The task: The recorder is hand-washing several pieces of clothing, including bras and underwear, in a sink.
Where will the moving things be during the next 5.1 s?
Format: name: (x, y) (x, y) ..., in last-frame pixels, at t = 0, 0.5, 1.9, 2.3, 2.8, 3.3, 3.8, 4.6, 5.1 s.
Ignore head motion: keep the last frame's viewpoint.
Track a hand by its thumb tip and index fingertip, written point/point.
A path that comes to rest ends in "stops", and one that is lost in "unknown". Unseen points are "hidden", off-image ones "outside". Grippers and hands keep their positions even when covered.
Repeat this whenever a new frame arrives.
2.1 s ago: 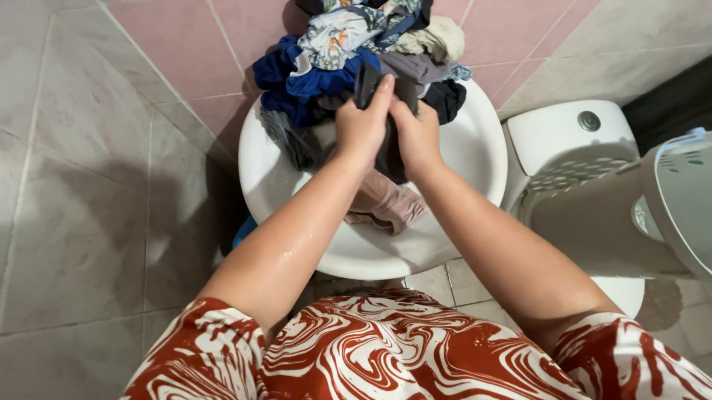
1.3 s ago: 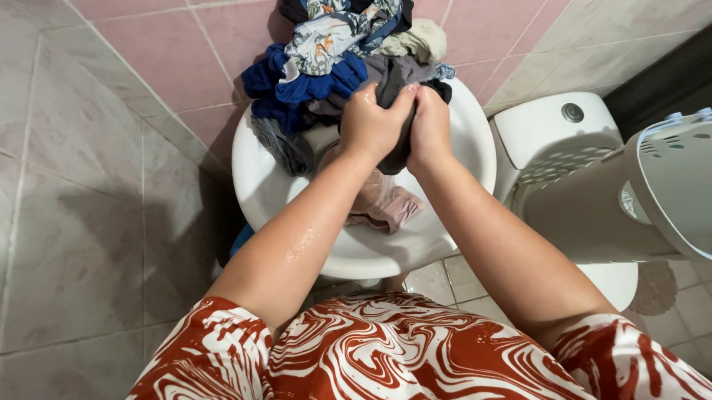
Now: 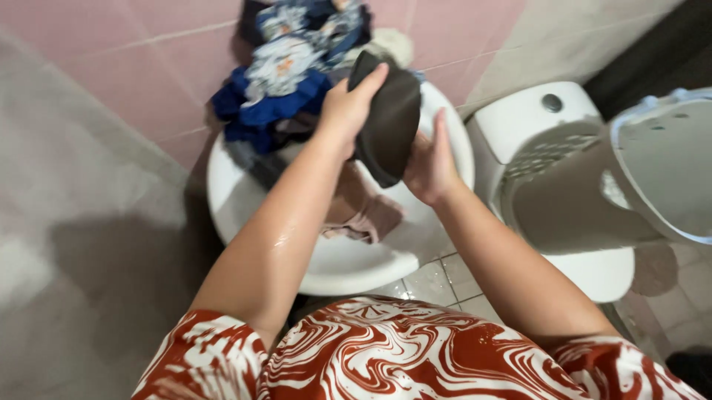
dark gray bra: (387, 118) (407, 129) hidden hidden hidden hidden hidden hidden hidden
beige-pink bra: (358, 207) (358, 207) (305, 178) (333, 190) (320, 199) (323, 213) (323, 210) (320, 189) (320, 178)
left hand: (378, 65)/(382, 77) (389, 106)/(389, 111) (280, 158)/(283, 151) (317, 175)/(310, 168) (337, 158)/(325, 165) (353, 192)/(346, 184) (353, 208)/(340, 194) (331, 181)/(327, 177) (335, 177)/(353, 185)
right hand: (444, 111)/(388, 114) (430, 125)/(453, 106) (364, 149)/(351, 158) (360, 170)/(378, 158) (340, 159)/(327, 166) (331, 177)/(326, 184) (333, 165)/(333, 171) (360, 145)/(339, 168) (344, 158)/(338, 154)

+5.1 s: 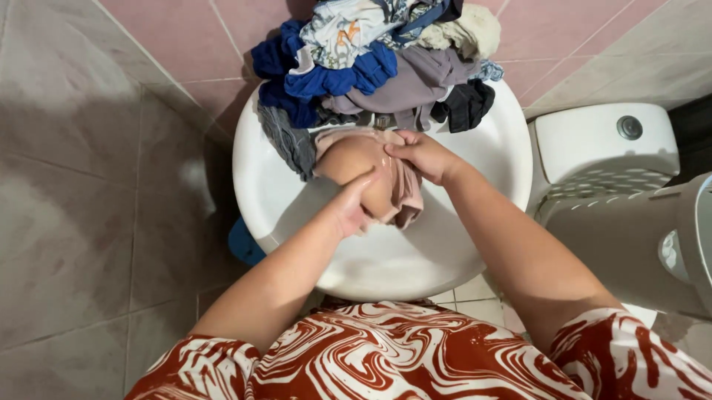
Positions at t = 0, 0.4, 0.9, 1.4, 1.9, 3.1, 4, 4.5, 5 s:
beige-pink bra: (367, 172) (358, 168) (363, 181) (371, 181) (388, 190) (368, 189) (415, 188) (390, 182) (391, 191)
left hand: (373, 166)/(388, 176) (349, 162)/(364, 159) (343, 181)/(366, 169) (352, 178)/(356, 175) (383, 195)/(366, 226) (372, 130)/(383, 150) (387, 152)/(394, 166) (376, 161)/(387, 165) (360, 172)/(375, 175)
right hand: (386, 147)/(379, 141) (407, 136)/(381, 160) (410, 139)/(365, 161) (423, 125)/(375, 148) (412, 156)/(424, 147) (384, 160)/(374, 165) (367, 210)/(359, 198) (430, 153)/(420, 160) (421, 140)/(376, 158)

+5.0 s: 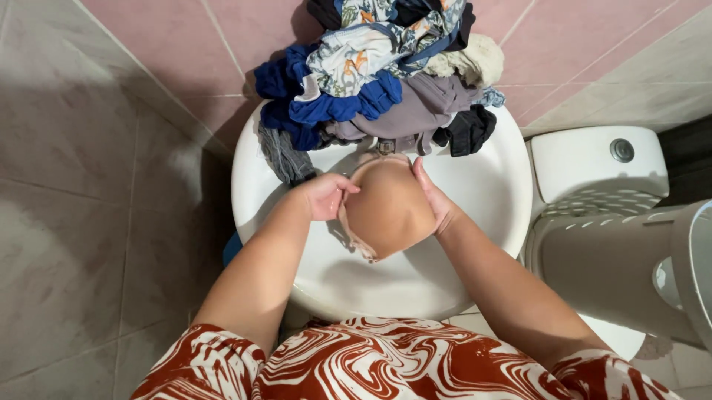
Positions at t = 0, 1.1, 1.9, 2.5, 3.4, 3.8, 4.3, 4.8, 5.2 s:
beige-pink bra: (387, 207) (381, 200) (379, 199) (369, 187) (383, 139) (401, 140) (425, 114) (434, 112) (439, 117)
left hand: (356, 188)/(372, 190) (376, 166)/(365, 159) (368, 164)/(346, 163) (357, 164)/(342, 165) (397, 141)/(366, 129) (418, 165)/(385, 127) (438, 127)/(408, 95) (450, 124)/(419, 101) (455, 130)/(426, 105)
right hand: (418, 158)/(373, 174) (403, 155)/(369, 167) (394, 150)/(362, 166) (389, 159)/(350, 174) (397, 135)/(369, 128) (399, 127)/(358, 147) (410, 105)/(392, 114) (426, 104)/(398, 109) (434, 105)/(406, 110)

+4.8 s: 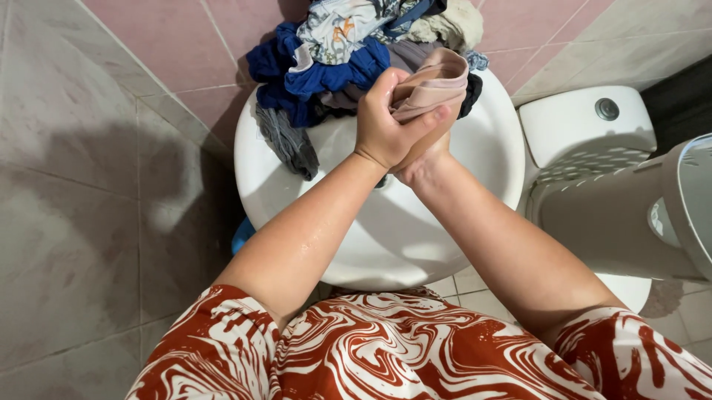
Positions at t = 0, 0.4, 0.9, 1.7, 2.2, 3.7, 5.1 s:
beige-pink bra: (429, 98) (436, 103) (481, 127) (659, 242) stops
blue and white floral underwear: (350, 24) (350, 24) (350, 24) (350, 24) (350, 24) outside (365, 186)
left hand: (447, 110)/(414, 87) (452, 115)/(421, 91) (462, 83)/(470, 83) (604, 57)/(596, 83) (576, 60)/(635, 81) (331, 92)/(371, 89) (374, 155)/(359, 157)
right hand: (421, 90)/(392, 97) (429, 90)/(401, 97) (524, 121)/(454, 123) outside/(675, 128) outside outside (389, 139)/(387, 134)

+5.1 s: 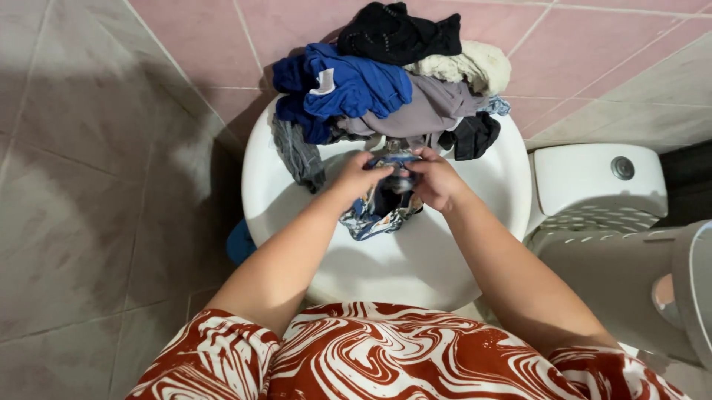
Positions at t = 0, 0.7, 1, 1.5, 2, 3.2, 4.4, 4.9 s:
blue and white floral underwear: (382, 200) (386, 194) (385, 200) (379, 191) (384, 197) (384, 190) (407, 201) (402, 207)
left hand: (392, 172)/(377, 173) (381, 159)/(376, 164) (394, 177)/(387, 177) (334, 138)/(344, 148) (396, 173)/(386, 172) (385, 157)/(387, 152) (417, 171)/(412, 181) (407, 171)/(418, 183)
right hand: (409, 159)/(408, 153) (404, 163)/(400, 159) (397, 168)/(393, 161) (414, 167)/(411, 170) (397, 159)/(397, 160) (410, 172)/(404, 164) (430, 152)/(418, 155) (413, 194)/(401, 188)

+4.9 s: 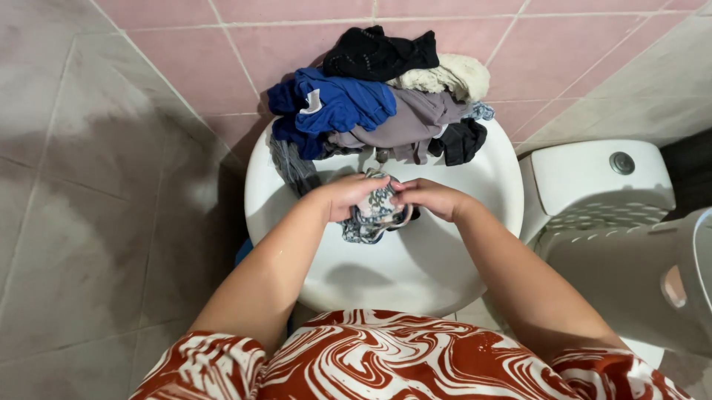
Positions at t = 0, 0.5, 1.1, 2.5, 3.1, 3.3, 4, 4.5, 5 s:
blue and white floral underwear: (376, 209) (368, 204) (375, 205) (372, 201) (385, 214) (388, 212) (438, 148) (393, 196) (381, 195)
left hand: (386, 177)/(399, 188) (330, 166)/(350, 172) (365, 181)/(367, 178) (353, 159)/(371, 163) (377, 205)/(373, 189) (381, 191)/(372, 190) (401, 189)/(392, 181) (403, 194)/(396, 179) (370, 185)/(372, 175)
right hand: (394, 198)/(383, 194) (393, 186)/(391, 183) (385, 180)/(384, 179) (375, 196)/(374, 192) (391, 182)/(380, 169) (395, 186)/(384, 175) (498, 113)/(488, 109) (426, 176)/(398, 223) (391, 173)/(384, 180)

